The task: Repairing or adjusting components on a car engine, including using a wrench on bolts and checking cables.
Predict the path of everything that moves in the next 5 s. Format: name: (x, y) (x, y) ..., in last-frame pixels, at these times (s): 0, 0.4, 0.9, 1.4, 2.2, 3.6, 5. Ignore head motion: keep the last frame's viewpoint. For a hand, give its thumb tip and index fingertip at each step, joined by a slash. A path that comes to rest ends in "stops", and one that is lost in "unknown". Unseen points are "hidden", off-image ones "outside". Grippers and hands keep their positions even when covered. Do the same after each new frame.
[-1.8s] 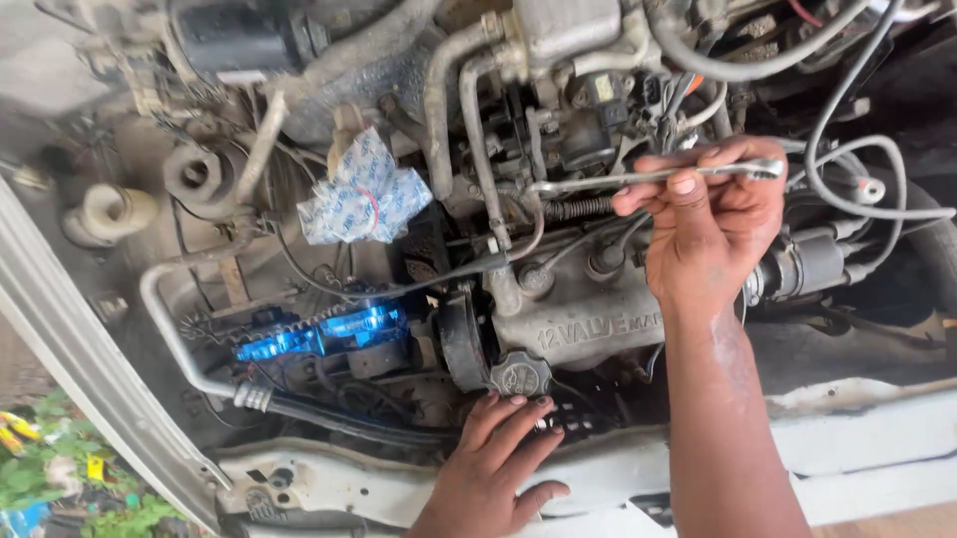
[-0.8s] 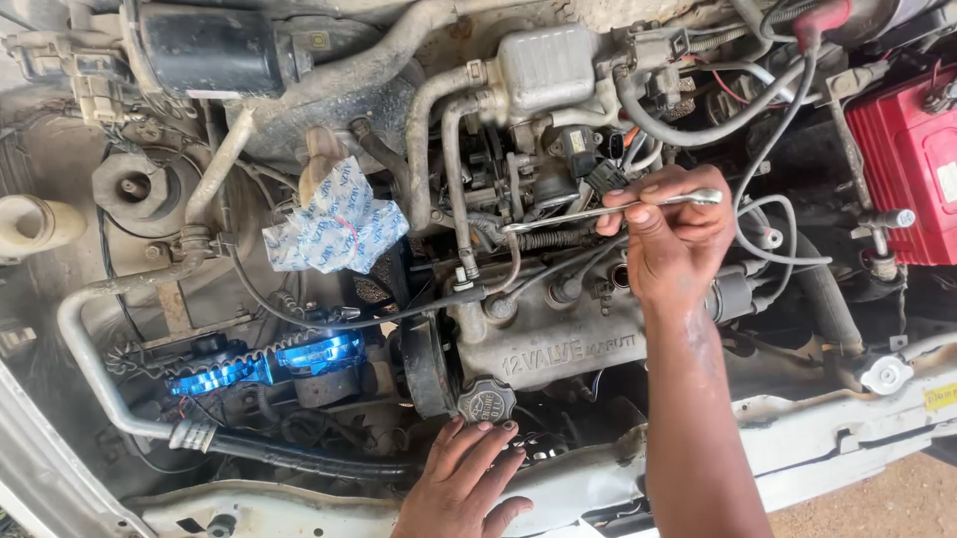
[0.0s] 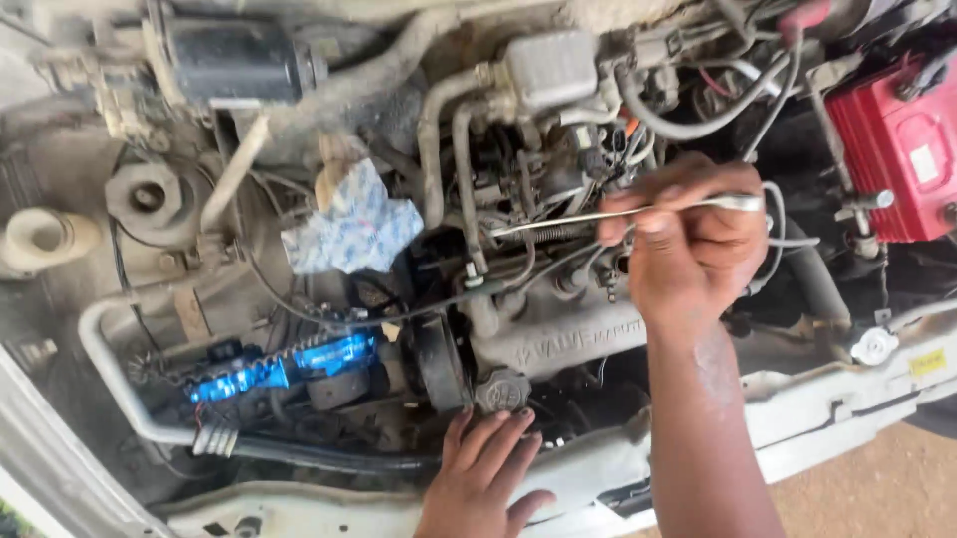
silver combination wrench: (625, 214) (628, 230) (629, 228) (584, 383) (750, 419) (763, 410) (763, 415)
left hand: (552, 514)/(531, 453) (552, 519)/(528, 457) (550, 517)/(530, 461) (534, 497)/(521, 466) (538, 250)/(523, 273) (563, 253)/(531, 279) (556, 270)/(527, 295)
right hand: (643, 214)/(659, 217) (661, 234)/(680, 231) (658, 231)/(670, 225) (597, 341)/(568, 348) (727, 423)/(711, 406) (735, 413)/(722, 398) (736, 417)/(724, 403)

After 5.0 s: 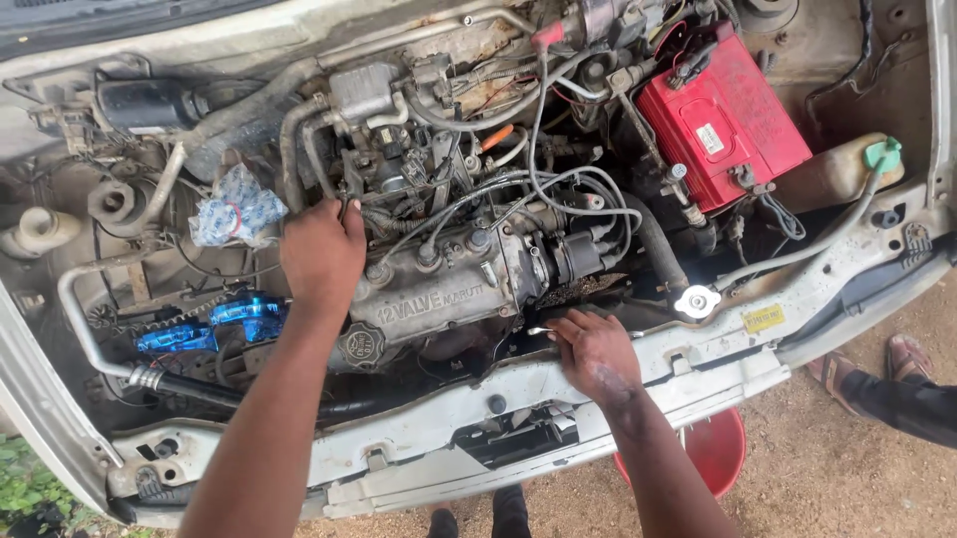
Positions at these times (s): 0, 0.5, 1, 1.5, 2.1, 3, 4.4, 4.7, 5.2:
silver combination wrench: (580, 330) (583, 332) (586, 330) (589, 332) (595, 329) (592, 329) (595, 317) (591, 316) (587, 303)
thin black throttle cable: (257, 272) (259, 273) (263, 275) (265, 266) (267, 268) (268, 272) hidden hidden (282, 244)
left hand: (356, 203)/(341, 225) (347, 191)/(352, 211) (358, 188)/(355, 210) (364, 193)/(357, 213) (366, 194)/(362, 213) (366, 192)/(358, 214) (295, 152)/(295, 144) (322, 163)/(323, 155) (378, 203)/(354, 158)
right hand: (557, 333)/(548, 322) (558, 334)/(550, 322) (560, 335)/(553, 324) (564, 335)/(558, 326) (566, 330)/(561, 320) (564, 330)/(560, 320) (566, 318)/(564, 312) (566, 321)/(561, 312) (575, 308)/(574, 304)

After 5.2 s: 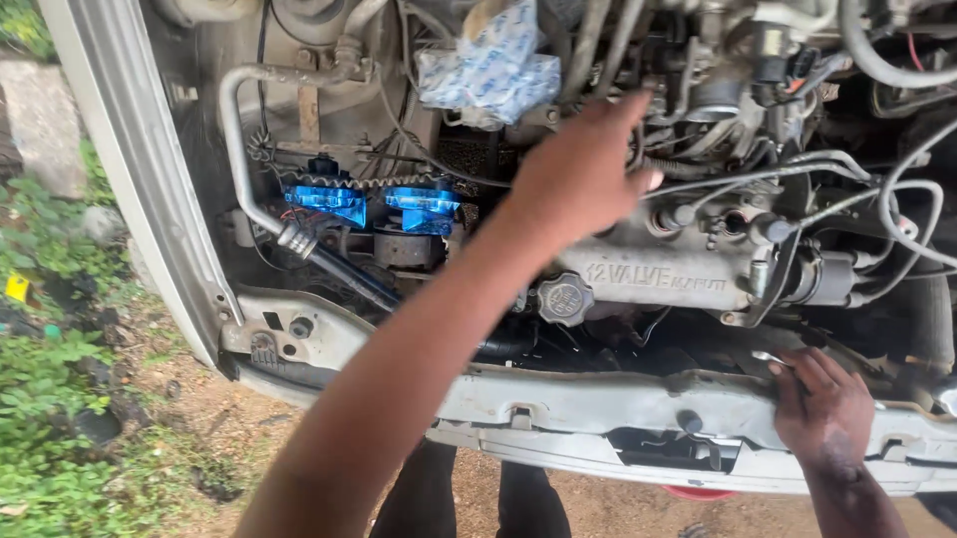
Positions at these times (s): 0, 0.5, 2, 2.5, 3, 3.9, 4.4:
silver combination wrench: (800, 368) (821, 361) hidden hidden (903, 432) (806, 383) (800, 363)
thin black throttle cable: (464, 176) (464, 176) (464, 176) (464, 176) (464, 176) (468, 187) (311, 242)
left hand: (655, 174)/(646, 94) (502, 224)/(516, 184) (592, 19)/outside (586, 19)/outside (598, 11)/outside (494, 235)/(499, 178) (314, 274)/(313, 219)
right hand: (778, 365)/(777, 360) (799, 357)/(802, 351) unknown

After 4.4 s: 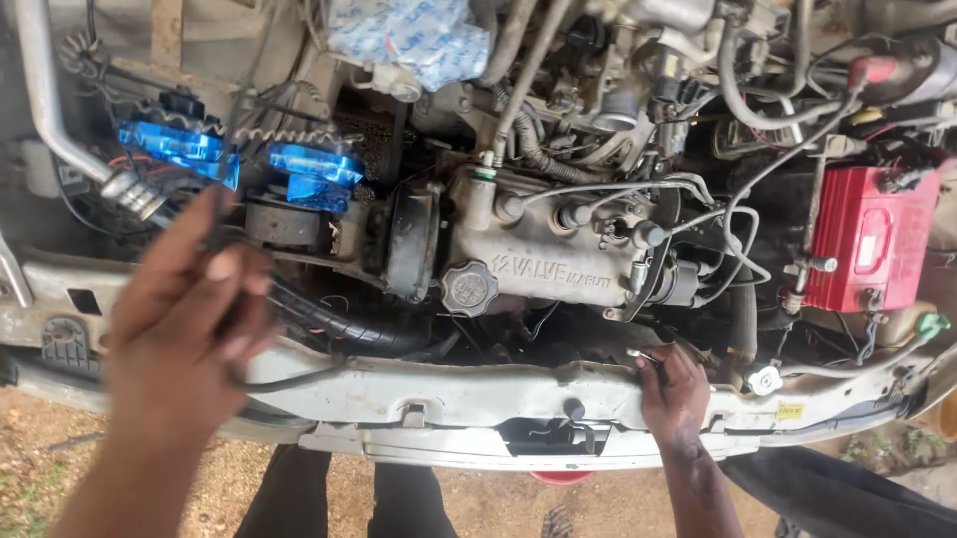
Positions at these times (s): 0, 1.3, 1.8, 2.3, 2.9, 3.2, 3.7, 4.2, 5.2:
silver combination wrench: (658, 360) (655, 373) (651, 369) (656, 365) (682, 369) (675, 363) (669, 361) (659, 376) (674, 376)
thin black throttle cable: (217, 224) (229, 151) stops
grey rubber breather hose: (529, 72) (512, 58) (518, 51) (524, 50) (587, 42) (578, 44) (569, 52) (504, 83) (648, 136)
left hand: (227, 267)/(228, 196) (467, 117)/(470, 126) (487, 149)/(482, 123) (484, 139)/(487, 114) (519, 123)/(528, 115) (524, 123)/(524, 113) (530, 132)/(526, 115) (512, 140)/(512, 114) (684, 199)/(645, 143)
right hand: (641, 360)/(646, 354) (633, 371)/(639, 364) (631, 368)/(637, 362) (638, 366)/(643, 357) (670, 369)/(664, 352) (663, 365)/(658, 351) (656, 361)/(653, 348) (633, 370)/(642, 363) (648, 374)/(651, 366)

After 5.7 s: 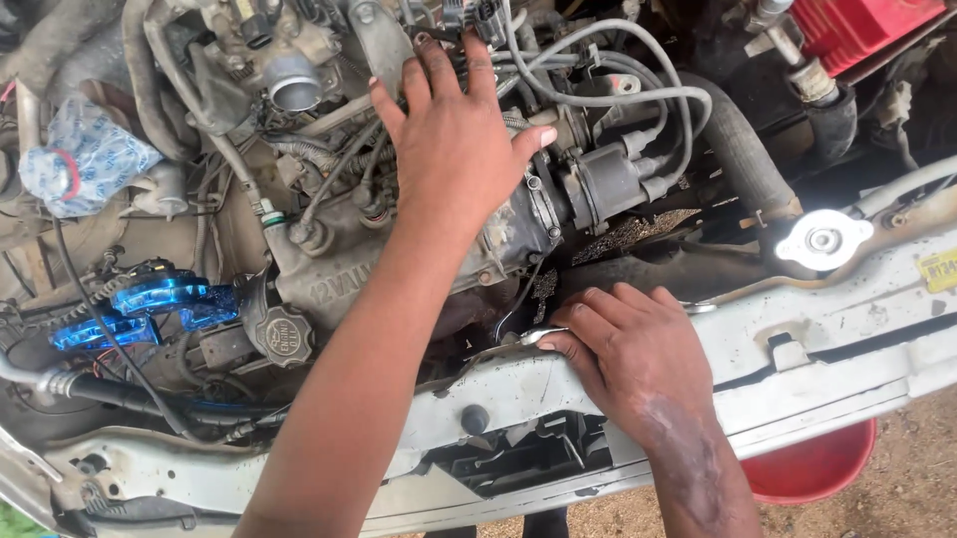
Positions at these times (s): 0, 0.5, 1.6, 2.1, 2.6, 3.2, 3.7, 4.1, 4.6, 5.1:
silver combination wrench: (616, 321) (633, 318) (629, 274) (630, 254) (613, 249) (679, 238) (689, 233) (679, 253) (667, 248) (659, 250)
left hand: (548, 128)/(464, 33) (583, 86)/(538, 78) unknown
right hand: (544, 340)/(565, 325) (560, 335)/(588, 325) (585, 299)/(599, 279) (572, 271)/(596, 252) (546, 274)/(564, 243) (619, 277)/(629, 249) (628, 275)/(631, 241) (623, 269)/(631, 235) (605, 272)/(615, 244) (606, 274)/(608, 248)

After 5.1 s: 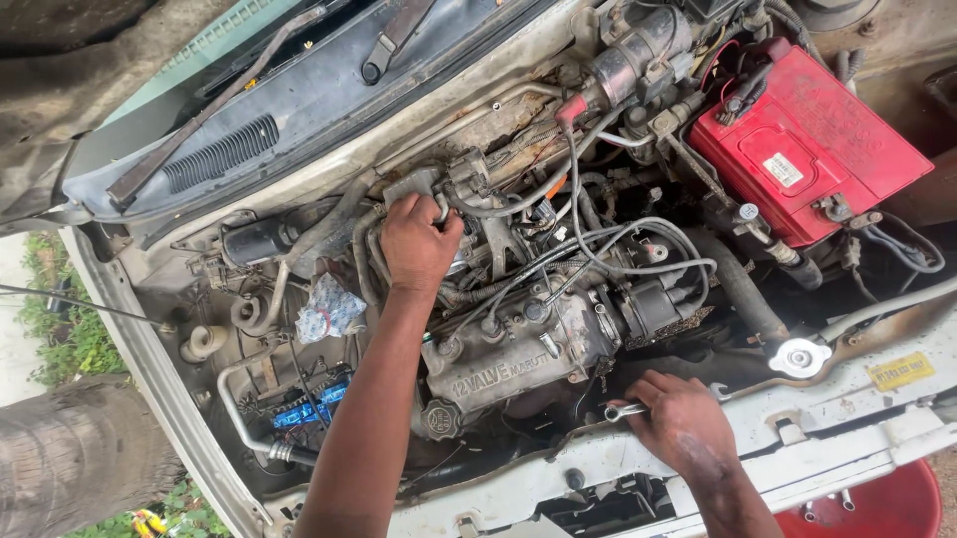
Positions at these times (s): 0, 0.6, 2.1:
left hand: (452, 214)/(436, 224) (455, 219)/(435, 223) (440, 192)/(417, 198)

